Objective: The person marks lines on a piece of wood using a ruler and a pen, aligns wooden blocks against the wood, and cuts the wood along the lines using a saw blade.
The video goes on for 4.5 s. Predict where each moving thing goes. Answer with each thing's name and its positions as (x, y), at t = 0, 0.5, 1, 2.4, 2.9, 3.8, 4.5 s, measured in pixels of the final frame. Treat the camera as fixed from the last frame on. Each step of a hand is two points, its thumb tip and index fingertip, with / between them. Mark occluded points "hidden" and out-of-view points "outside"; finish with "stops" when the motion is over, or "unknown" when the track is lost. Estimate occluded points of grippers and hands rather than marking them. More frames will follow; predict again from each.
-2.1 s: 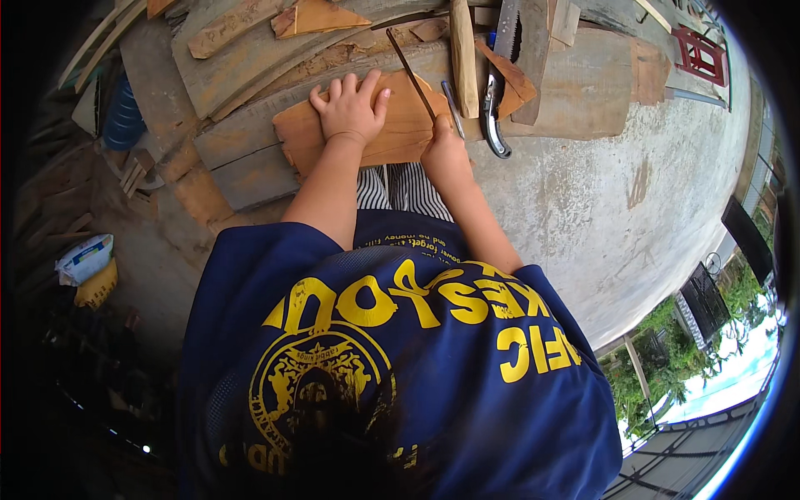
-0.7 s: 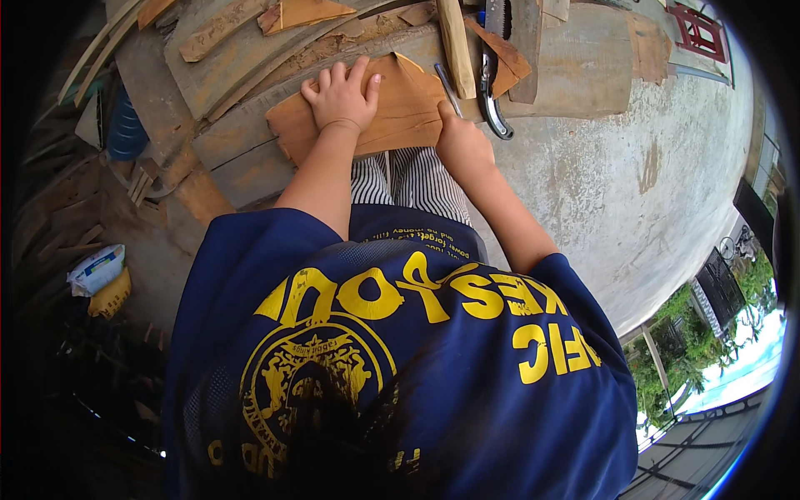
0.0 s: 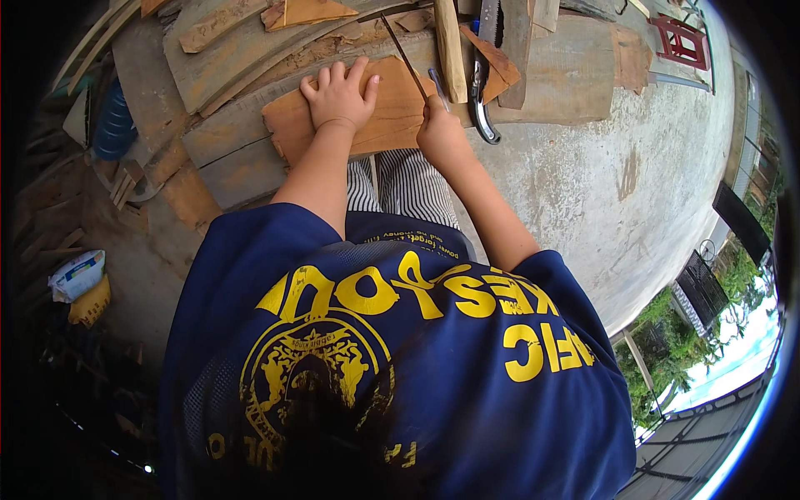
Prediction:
thin dark hacksaw blade: (406, 61) (407, 74) (395, 46) (454, 58) (394, 51) (411, 105) (418, 132)
right hand: (427, 115)/(428, 111) (427, 130)/(431, 131) (411, 78)/(416, 78) (455, 114)/(452, 114) (411, 104)/(415, 103) (421, 167)/(425, 161) (427, 193)/(431, 187)

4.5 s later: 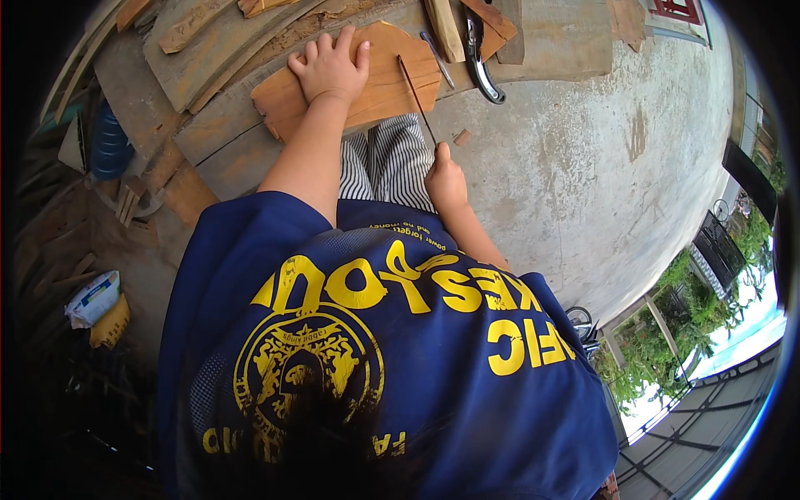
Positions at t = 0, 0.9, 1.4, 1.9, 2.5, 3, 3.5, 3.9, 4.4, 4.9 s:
thin dark hacksaw blade: (418, 101) (430, 136) (412, 54) (385, 22) (388, 25) (392, 26) (394, 27) (392, 29) (397, 33) (399, 36)
left hand: (363, 46)/(348, 28) (363, 45)/(347, 25) (364, 46)/(350, 27) (366, 48)/(352, 31) (366, 47)/(354, 32) (369, 47)/(355, 32) (368, 46)/(354, 30) (366, 44)/(360, 23) (363, 51)/(379, 23) (366, 51)/(383, 24)
right hand: (436, 162)/(439, 155) (449, 195)/(451, 185) (436, 119)/(439, 115) (408, 73)/(414, 71) (407, 68)/(420, 79) (409, 69)/(422, 79) (407, 66)/(421, 76) (405, 64)/(418, 74) (408, 69)/(422, 80) (410, 70)/(422, 82)

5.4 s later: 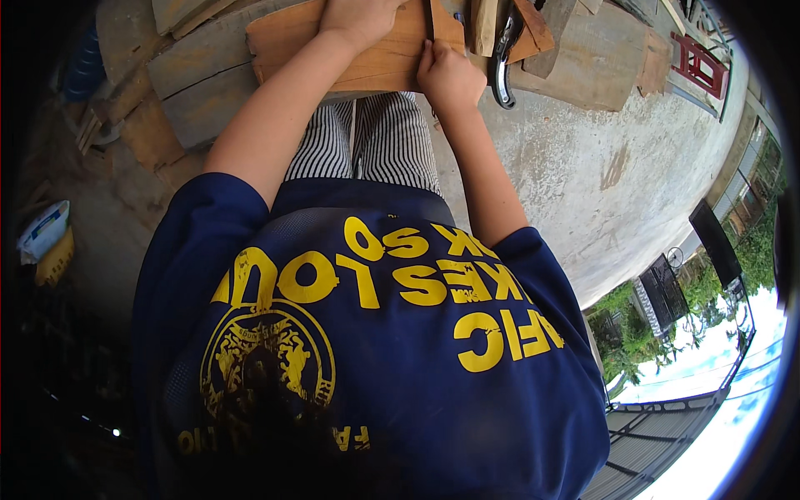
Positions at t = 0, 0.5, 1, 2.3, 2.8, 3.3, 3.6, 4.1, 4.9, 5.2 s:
thin dark hacksaw blade: (429, 20) (428, 22) (425, 16) (425, 7) (447, 44) outside outside outside (433, 21) (423, 3)
right hand: (428, 45)/(436, 61) (431, 49)/(439, 64) (427, 50)/(436, 64) (427, 36)/(436, 51) (467, 108)/(466, 99) (441, 34)/(448, 37) (437, 45)/(443, 40) (440, 52)/(444, 46) (454, 73)/(454, 74) (452, 63)/(449, 62)

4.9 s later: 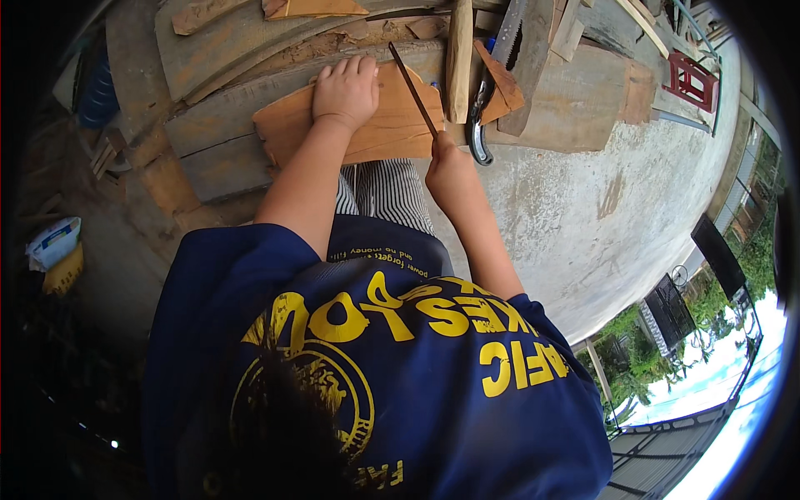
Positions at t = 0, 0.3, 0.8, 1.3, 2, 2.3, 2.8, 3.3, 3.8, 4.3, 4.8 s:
thin dark hacksaw blade: (415, 92) (405, 74) (414, 92) (409, 67) (413, 86) (422, 101) (408, 65) (405, 65) (408, 48) (406, 66) (403, 60)
right hand: (434, 142)/(435, 142) (432, 133)/(430, 131) (437, 148)/(437, 143) (430, 136)/(430, 132) (432, 151)/(434, 151) (440, 163)/(441, 158) (428, 134)/(429, 130) (433, 126)/(431, 119) (459, 95)/(461, 92) (420, 108)/(423, 115) (446, 116)/(442, 105)

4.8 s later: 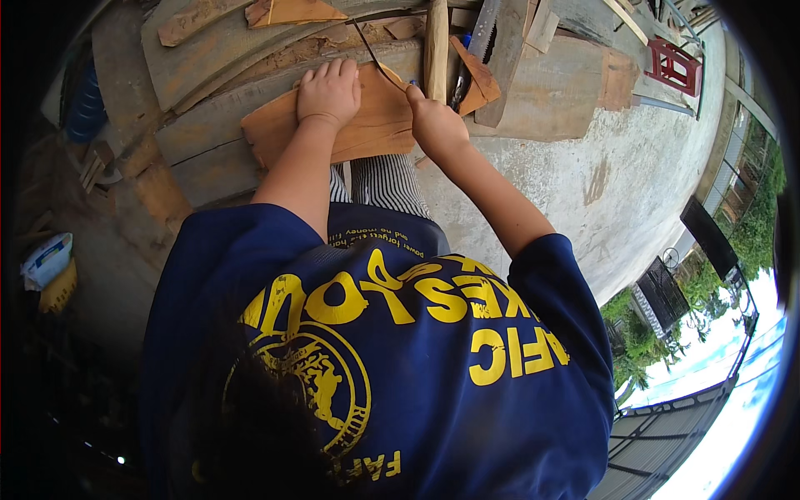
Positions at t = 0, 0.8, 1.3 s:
thin dark hacksaw blade: (379, 61) (380, 51) (388, 77)
right hand: (422, 112)/(418, 102) (412, 98)/(415, 98) (403, 124)/(407, 128)

